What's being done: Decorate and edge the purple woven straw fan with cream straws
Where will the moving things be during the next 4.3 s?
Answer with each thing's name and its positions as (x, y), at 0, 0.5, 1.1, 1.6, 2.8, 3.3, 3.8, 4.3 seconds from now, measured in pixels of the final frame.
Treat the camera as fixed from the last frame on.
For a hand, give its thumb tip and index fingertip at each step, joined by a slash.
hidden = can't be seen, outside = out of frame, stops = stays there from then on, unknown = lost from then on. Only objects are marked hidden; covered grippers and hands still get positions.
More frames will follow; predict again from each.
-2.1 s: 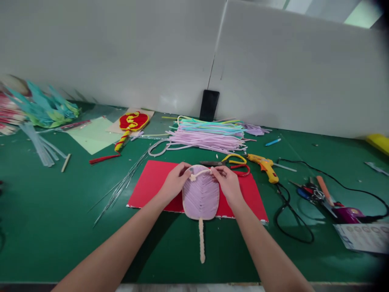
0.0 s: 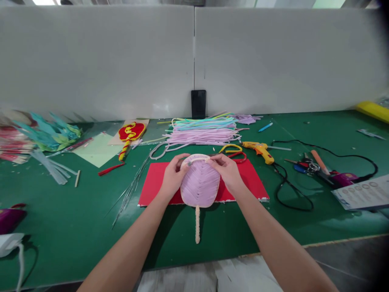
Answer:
left hand: (190, 165)/(189, 156) (190, 163)/(187, 160) (189, 163)/(190, 156) (186, 163)/(183, 163) stops

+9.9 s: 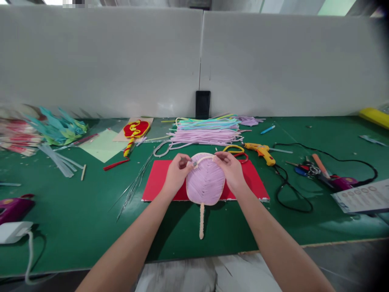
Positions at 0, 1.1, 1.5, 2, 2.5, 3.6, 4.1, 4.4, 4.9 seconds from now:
purple woven fan: (205, 180) (211, 175) (214, 175) (211, 176) (218, 182) (204, 180) (204, 180) (204, 180) (202, 182)
left hand: (195, 164)/(190, 162) (182, 196)/(183, 205) (189, 193)/(193, 199) (187, 191)/(191, 195) (191, 198)/(197, 200) (194, 167)/(191, 166) (193, 168)/(191, 167) (191, 168)/(189, 163) (187, 164)/(184, 166)
right hand: (215, 158)/(216, 155) (240, 212)/(235, 218) (240, 207)/(234, 211) (233, 205)/(221, 211) (249, 198)/(257, 201) (214, 158)/(215, 157) (213, 158)/(212, 156) (213, 158)/(213, 157) (211, 160)/(211, 159)

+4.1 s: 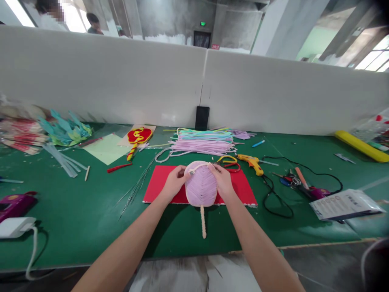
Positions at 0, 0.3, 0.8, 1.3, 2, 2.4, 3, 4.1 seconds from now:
purple woven fan: (201, 185) (202, 185) (200, 187) (199, 187) (199, 187) (196, 196) stops
cream straw trim with flower ends: (200, 165) (200, 165) (198, 164) (197, 164) (198, 165) (195, 173) stops
yellow hot glue gun: (252, 161) (252, 161) (252, 161) (252, 161) (252, 161) (252, 161) (247, 159) (262, 152)
left hand: (192, 174)/(190, 173) (190, 174)/(189, 169) (187, 170)/(185, 172) (189, 171)/(185, 173) (188, 170)/(186, 170) (186, 178)/(187, 177) (202, 190)/(206, 177) (199, 188)/(205, 182)
right hand: (210, 166)/(209, 164) (210, 166)/(210, 165) (208, 167)/(208, 166) (208, 168)/(208, 167) (208, 168)/(208, 167) (203, 176)/(204, 176) (240, 160)/(240, 160) (252, 158)/(257, 163)

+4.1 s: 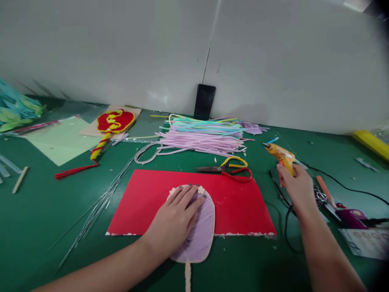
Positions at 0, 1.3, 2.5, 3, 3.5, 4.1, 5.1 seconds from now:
yellow hot glue gun: (283, 156) (235, 180) (231, 181) (231, 180) (233, 181) (236, 178) (250, 174)
left hand: (196, 211)/(205, 199) (192, 209)/(202, 193) (190, 207)/(200, 191) (190, 207)/(199, 192) (189, 208)/(199, 192) (189, 207)/(199, 192) (192, 206)/(198, 194)
right hand: (274, 167)/(278, 173) (237, 191)/(239, 182) (237, 192)/(234, 184) (237, 192)/(235, 184) (239, 193)/(236, 183) (239, 190)/(241, 181) (214, 205)/(204, 191)

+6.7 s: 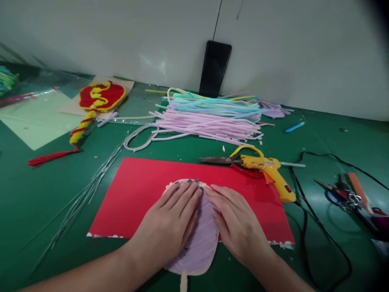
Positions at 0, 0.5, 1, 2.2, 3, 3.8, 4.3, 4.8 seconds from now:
cream straw trim with flower ends: (187, 182) (186, 181) (187, 182) (195, 182) (191, 182) stops
left hand: (195, 212)/(202, 193) (196, 213)/(204, 192) (197, 213)/(204, 195) (194, 185)/(194, 187) (180, 182)/(184, 182) (172, 190)/(171, 194) (170, 187)/(170, 190) (172, 190)/(169, 190)
right hand: (215, 209)/(204, 196) (223, 204)/(215, 195) (217, 208)/(208, 195) (217, 214)/(202, 201) (213, 215)/(201, 204) stops

